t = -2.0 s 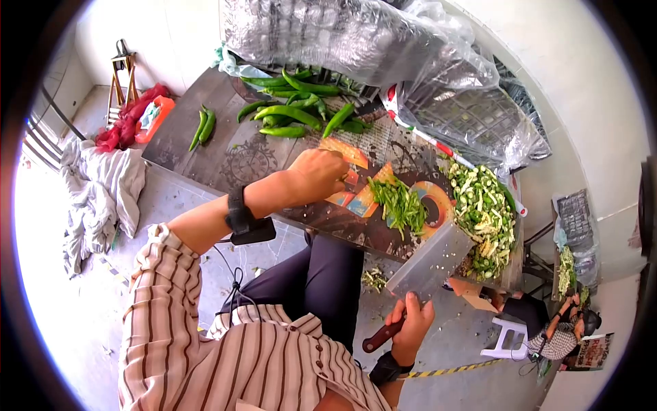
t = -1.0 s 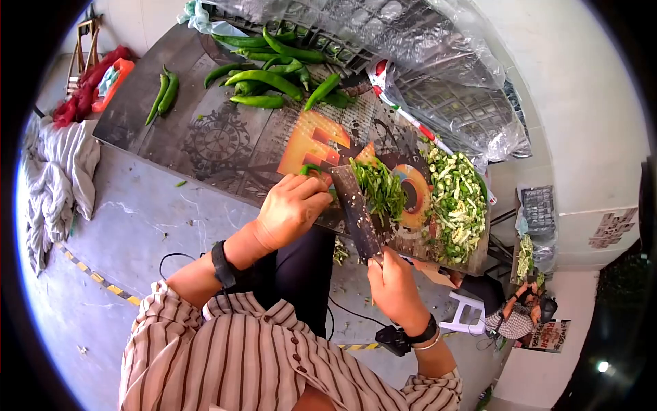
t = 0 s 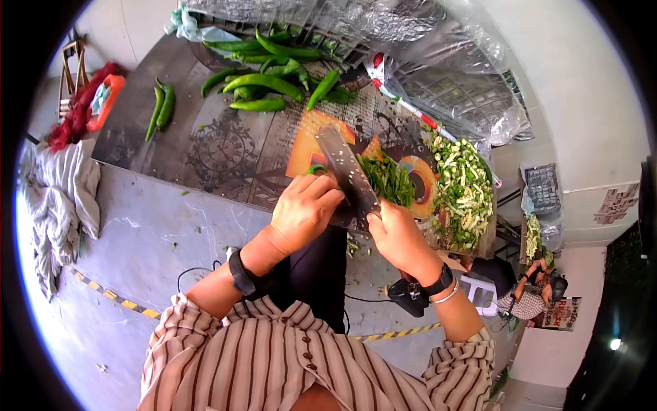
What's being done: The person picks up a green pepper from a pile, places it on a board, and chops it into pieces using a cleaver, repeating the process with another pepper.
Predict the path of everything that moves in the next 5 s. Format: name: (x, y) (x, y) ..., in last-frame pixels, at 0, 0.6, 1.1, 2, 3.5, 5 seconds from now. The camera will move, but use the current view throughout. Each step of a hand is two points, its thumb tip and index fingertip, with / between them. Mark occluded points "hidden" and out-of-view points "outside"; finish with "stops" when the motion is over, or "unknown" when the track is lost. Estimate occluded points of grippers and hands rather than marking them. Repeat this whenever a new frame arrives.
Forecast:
cleaver with wooden handle: (351, 180) (452, 235) (474, 268) (435, 240) (411, 232) (377, 188)
curved green pepper: (316, 169) (316, 169) (316, 169) (344, 170) (347, 187) (337, 199)
left hand: (333, 205)/(339, 198) (347, 178)/(354, 169) (471, 186)/(494, 171) (332, 183)/(338, 167) (334, 198)/(346, 181) (326, 208)/(333, 194)
right hand: (366, 217)/(375, 217) (441, 266)/(437, 265) (456, 290)/(450, 289) (420, 269)/(413, 269) (395, 267)/(392, 267) (367, 233)/(365, 226)

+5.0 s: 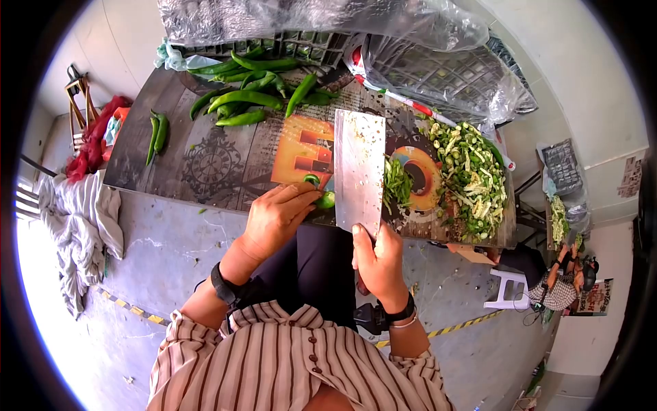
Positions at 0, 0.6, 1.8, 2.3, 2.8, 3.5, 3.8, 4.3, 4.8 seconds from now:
cleaver with wooden handle: (360, 182) (355, 191) (357, 188) (350, 184) (348, 187) (343, 193) (337, 180) (336, 178) (331, 163)
right hand: (355, 230)/(353, 223) (355, 237)/(355, 234) (356, 237)/(355, 232) (350, 233)/(351, 228) (350, 235)/(351, 232) (348, 238)/(350, 238) (342, 226)/(344, 227) (340, 223)/(343, 224) (334, 210)/(336, 209)

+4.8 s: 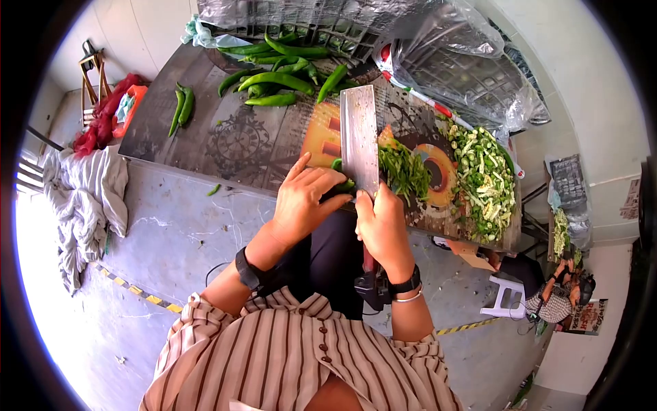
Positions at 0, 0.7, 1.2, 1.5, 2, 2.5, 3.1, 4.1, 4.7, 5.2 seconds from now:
cleaver with wooden handle: (360, 151) (375, 163) (368, 163) (359, 153) (350, 148) (347, 149) (353, 149) (348, 154) (353, 153) (345, 149)
curved green pepper: (344, 182) (347, 174) (343, 181) (338, 172) (332, 161) (333, 159) (330, 156) (335, 162) (331, 159) (329, 156)
left hand: (343, 194)/(341, 181) (336, 188)/(337, 175) (339, 197)/(336, 188) (332, 187)/(330, 180) (327, 175)/(324, 171) (324, 174)/(322, 165) (319, 175)/(320, 166) (318, 185)/(319, 173) (323, 181)/(321, 172) (323, 176)/(319, 170)
right hand: (359, 196)/(361, 196) (356, 213)/(359, 198) (358, 216)/(368, 212) (351, 206)/(362, 206) (344, 202)/(358, 200) (340, 200)/(353, 198) (342, 205)/(358, 202) (340, 203)/(351, 204) (343, 205)/(355, 204) (338, 201)/(351, 197)

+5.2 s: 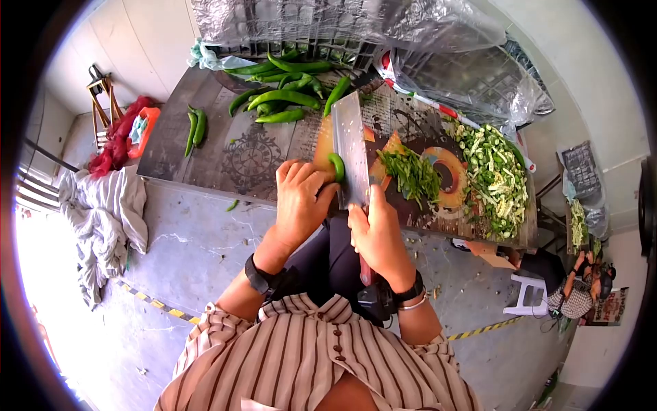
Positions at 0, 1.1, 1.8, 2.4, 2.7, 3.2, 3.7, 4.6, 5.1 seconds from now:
cleaver with wooden handle: (352, 158) (406, 170) (414, 181) (412, 184) (411, 186) (413, 190) (404, 182) (383, 178) (371, 164)
curved green pepper: (338, 166) (334, 168) (349, 172) (355, 183) (361, 187) (372, 194) stops
left hand: (334, 186)/(330, 180) (304, 159)/(313, 142) (339, 171)/(334, 160) (336, 193)/(351, 177) (341, 198)/(355, 174) (365, 203)/(370, 184) (366, 202)/(369, 191) (362, 203)/(365, 197) (363, 203)/(365, 196)
right hand: (349, 208)/(362, 204) (397, 212)/(402, 213) (404, 222)/(408, 226) unknown

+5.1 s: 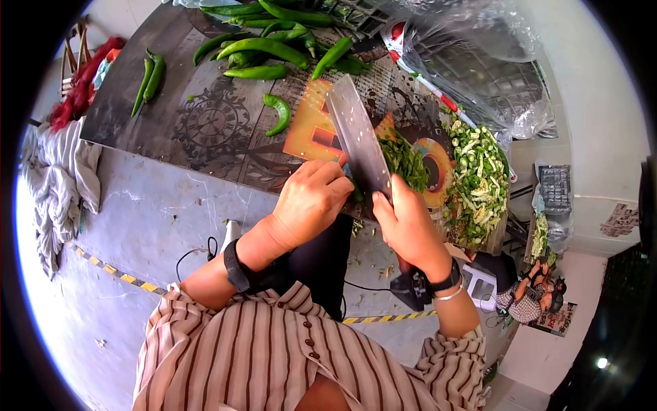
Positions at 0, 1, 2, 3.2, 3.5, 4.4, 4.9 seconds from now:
cleaver with wooden handle: (361, 150) (354, 146) (354, 156) (346, 167) (343, 164) (342, 159) (367, 143)
curved green pepper: (355, 189) (354, 194) hidden (340, 185) (337, 186) (332, 179) (340, 190)
left hand: (342, 194)/(347, 188) (343, 195)/(347, 189) (341, 194)/(346, 188) (328, 215)/(333, 202) (326, 214)/(332, 202) (321, 206)/(327, 197) (317, 202)/(326, 195)
right hand: (374, 199)/(386, 200) (369, 195)/(383, 195) (372, 204)/(386, 205) (377, 212)/(391, 213) (374, 208)/(387, 209) (369, 200)/(381, 199) (381, 188)/(390, 190)

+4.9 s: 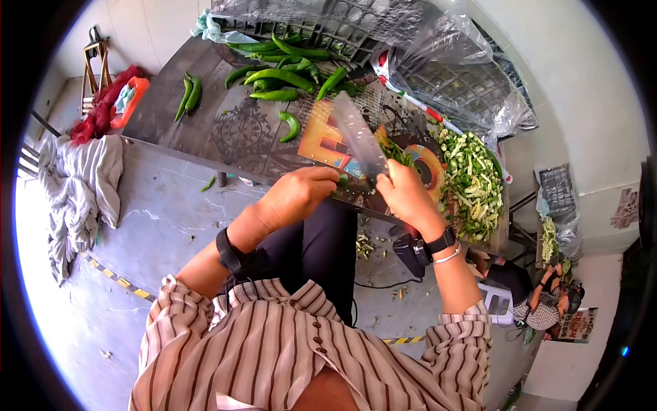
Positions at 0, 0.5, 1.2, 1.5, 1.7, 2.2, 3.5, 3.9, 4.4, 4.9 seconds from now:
cleaver with wooden handle: (361, 144) (353, 158) (336, 147) (356, 138) (346, 157) (342, 160) (353, 167) (349, 147) (393, 174) (377, 187)
left hand: (324, 192)/(331, 185) (324, 189)/(331, 175) (326, 186)/(330, 176) (326, 185)/(330, 175) (326, 184)/(330, 175) (325, 184)/(329, 175) (335, 185)/(333, 178) (336, 184)/(334, 180) (327, 149)/(330, 141) (335, 179)/(340, 169)
right hand: (377, 179)/(385, 182) (375, 191)/(384, 194) (360, 182)/(368, 183) (373, 173)/(383, 177) (372, 191)/(380, 193) (366, 190)/(374, 192) (374, 203)/(383, 205) (368, 181)/(375, 185) (403, 215)/(410, 220) (387, 225)/(396, 230)

